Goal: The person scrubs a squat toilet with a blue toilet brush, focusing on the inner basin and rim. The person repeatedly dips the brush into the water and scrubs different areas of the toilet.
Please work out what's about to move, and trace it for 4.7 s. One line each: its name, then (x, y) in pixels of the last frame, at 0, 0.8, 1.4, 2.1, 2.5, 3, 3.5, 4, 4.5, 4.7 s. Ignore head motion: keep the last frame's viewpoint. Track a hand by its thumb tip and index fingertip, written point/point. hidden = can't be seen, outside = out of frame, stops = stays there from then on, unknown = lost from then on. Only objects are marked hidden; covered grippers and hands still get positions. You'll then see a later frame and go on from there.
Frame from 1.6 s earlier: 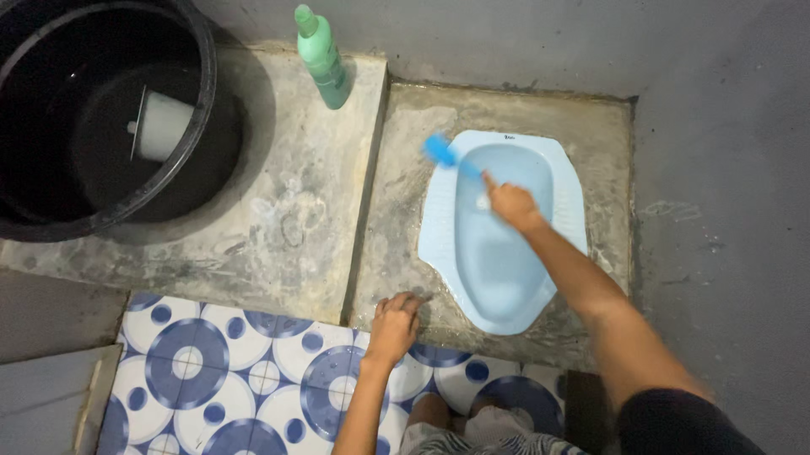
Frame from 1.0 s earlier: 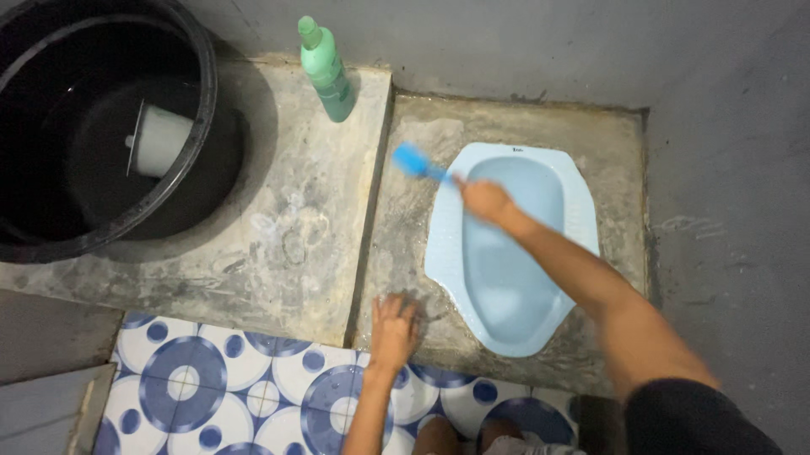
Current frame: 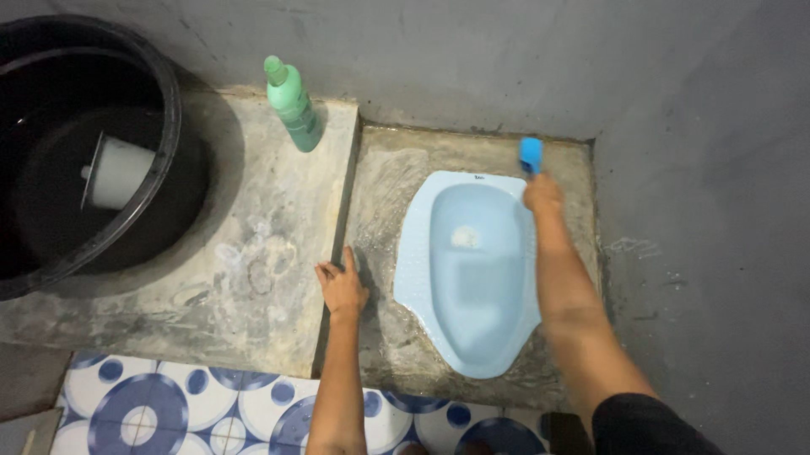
blue toilet brush: (533, 163) (376, 242) (386, 342) (418, 231) (394, 272) (385, 214) (423, 159) (395, 174) (562, 187) (438, 187)
left hand: (363, 289)/(343, 247) (351, 305)/(343, 270) (355, 345)/(345, 325) (361, 363)/(358, 347) (363, 356)/(361, 339) (370, 356)/(368, 335) (366, 364)/(369, 336) (379, 355)/(382, 331) (394, 376)/(396, 348) (412, 374)/(414, 349)
right hand: (533, 183)/(538, 181) (421, 262)/(410, 243) (443, 339)/(426, 316) (453, 258)/(444, 241) (444, 288)/(431, 270) (424, 236)/(421, 220) (434, 183)/(435, 182) (417, 202)/(417, 186) (540, 215)/(551, 199) (449, 224)/(453, 203)

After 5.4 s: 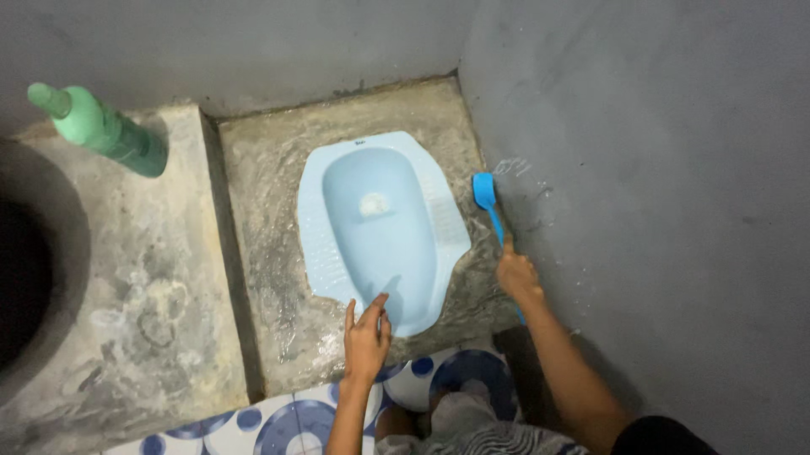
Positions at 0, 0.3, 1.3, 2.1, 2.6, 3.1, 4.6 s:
blue toilet brush: (490, 206) (478, 143) (465, 158) (343, 144) (285, 235) (248, 218) (309, 340)
left hand: (382, 317)/(384, 296) (390, 316)/(392, 298) (379, 352)/(379, 333) (326, 374)/(326, 358) (271, 373)/(264, 352) (251, 355)/(210, 327) (262, 413)/(237, 384)
right hand: (500, 248)/(510, 221) (490, 187)/(498, 165) (482, 192)/(484, 175) (368, 172)/(365, 157) (332, 243)/(318, 225) (270, 260)/(270, 226) (364, 324)/(340, 310)

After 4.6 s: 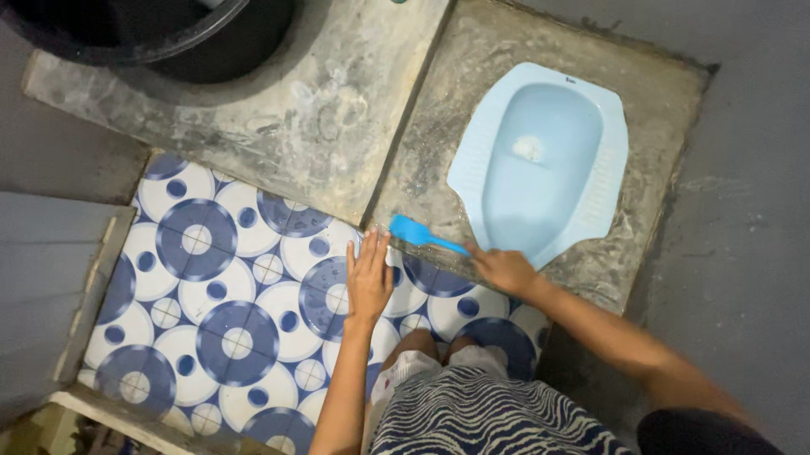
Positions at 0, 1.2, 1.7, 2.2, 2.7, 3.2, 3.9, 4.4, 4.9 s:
blue toilet brush: (429, 238) (489, 180) (495, 160) (434, 175) (442, 166) (486, 134) (456, 244) (482, 278) (548, 297)
left hand: (384, 266)/(386, 232) (371, 268)/(372, 238) (371, 264)/(374, 234) (370, 265)/(373, 236) (358, 261)/(359, 235) (372, 263)/(376, 242) (417, 267)/(424, 246) (445, 269)/(457, 251) (477, 286)/(491, 272)
right hand: (482, 258)/(470, 233) (503, 225)/(514, 220) (511, 203)/(521, 199) (473, 207)/(478, 203) (476, 198)/(484, 193) (504, 170)/(513, 168) (494, 278)/(505, 265) (509, 324)/(520, 313) (546, 347)/(553, 352)

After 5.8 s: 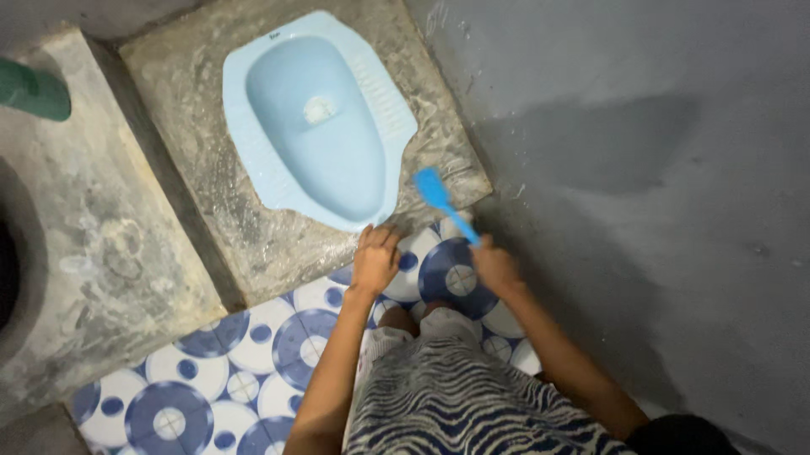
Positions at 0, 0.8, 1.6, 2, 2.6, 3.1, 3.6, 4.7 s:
blue toilet brush: (444, 205) (441, 117) (448, 169) (397, 198) (376, 179) (361, 191) (336, 88) (352, 127)
left hand: (396, 252)/(400, 234) (384, 247)/(384, 223) (365, 265)/(365, 241) (358, 276)/(354, 251) (323, 307)/(316, 288) (315, 301)/(309, 279) (322, 294)/(315, 274) (327, 284)/(324, 264)
right hand: (471, 245)/(481, 238) (459, 163)/(464, 156) (471, 205)/(484, 202) (433, 217)/(447, 211) (413, 203)/(416, 201) (399, 194)/(403, 192) (356, 91)/(358, 86) (389, 160)/(378, 134)

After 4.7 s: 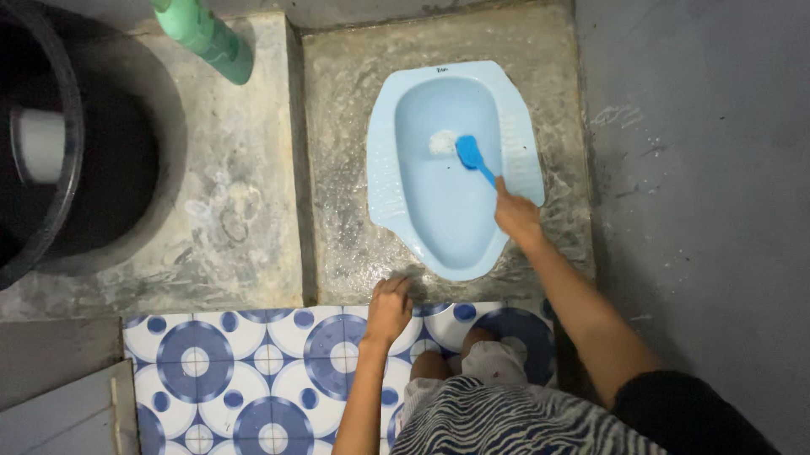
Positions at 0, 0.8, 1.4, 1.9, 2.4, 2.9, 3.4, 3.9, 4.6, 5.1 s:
blue toilet brush: (478, 164) (466, 174) (461, 246) (462, 226) (472, 112) (433, 89) (434, 124) (442, 104) (448, 109) (464, 107)
left hand: (408, 301)/(411, 281) (405, 298)/(410, 277) (398, 299)/(403, 279) (390, 316)/(398, 295) (399, 308)/(405, 285) (388, 307)/(393, 287) (400, 282)/(405, 259) (398, 279)/(401, 259) (394, 276)/(398, 258) (394, 284)/(399, 263)
right hand: (500, 207)/(498, 180) (489, 206)/(483, 185) (501, 271)/(493, 247) (490, 248)/(488, 231) (511, 110)/(475, 118) (468, 75)/(451, 91) (454, 91)/(447, 98) (477, 84)/(461, 95) (481, 77)/(473, 87) (495, 96)/(485, 103)

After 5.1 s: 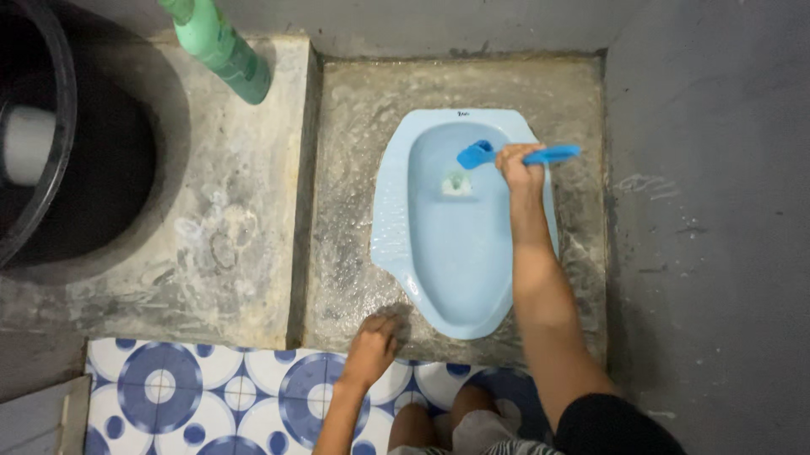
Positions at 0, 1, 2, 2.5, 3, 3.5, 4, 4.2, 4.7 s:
blue toilet brush: (486, 155) (451, 168) (452, 176) (468, 168) (484, 188) (481, 176) (454, 219) (472, 249) (488, 247)
left hand: (393, 337)/(402, 315) (377, 341)/(384, 320) (381, 350)/(388, 329) (386, 345)/(392, 327) (379, 347)/(387, 324) (369, 354)/(375, 334) (397, 360)/(407, 341) (394, 367)/(402, 345) (396, 392)/(404, 372)
right hand: (520, 150)/(508, 154) (465, 149)/(462, 147) (478, 179)/(478, 178) (482, 144)/(482, 142) (500, 167)/(502, 167) (502, 164)/(503, 163) (498, 247)/(495, 228) (520, 274)/(518, 259) (520, 297)/(526, 290)

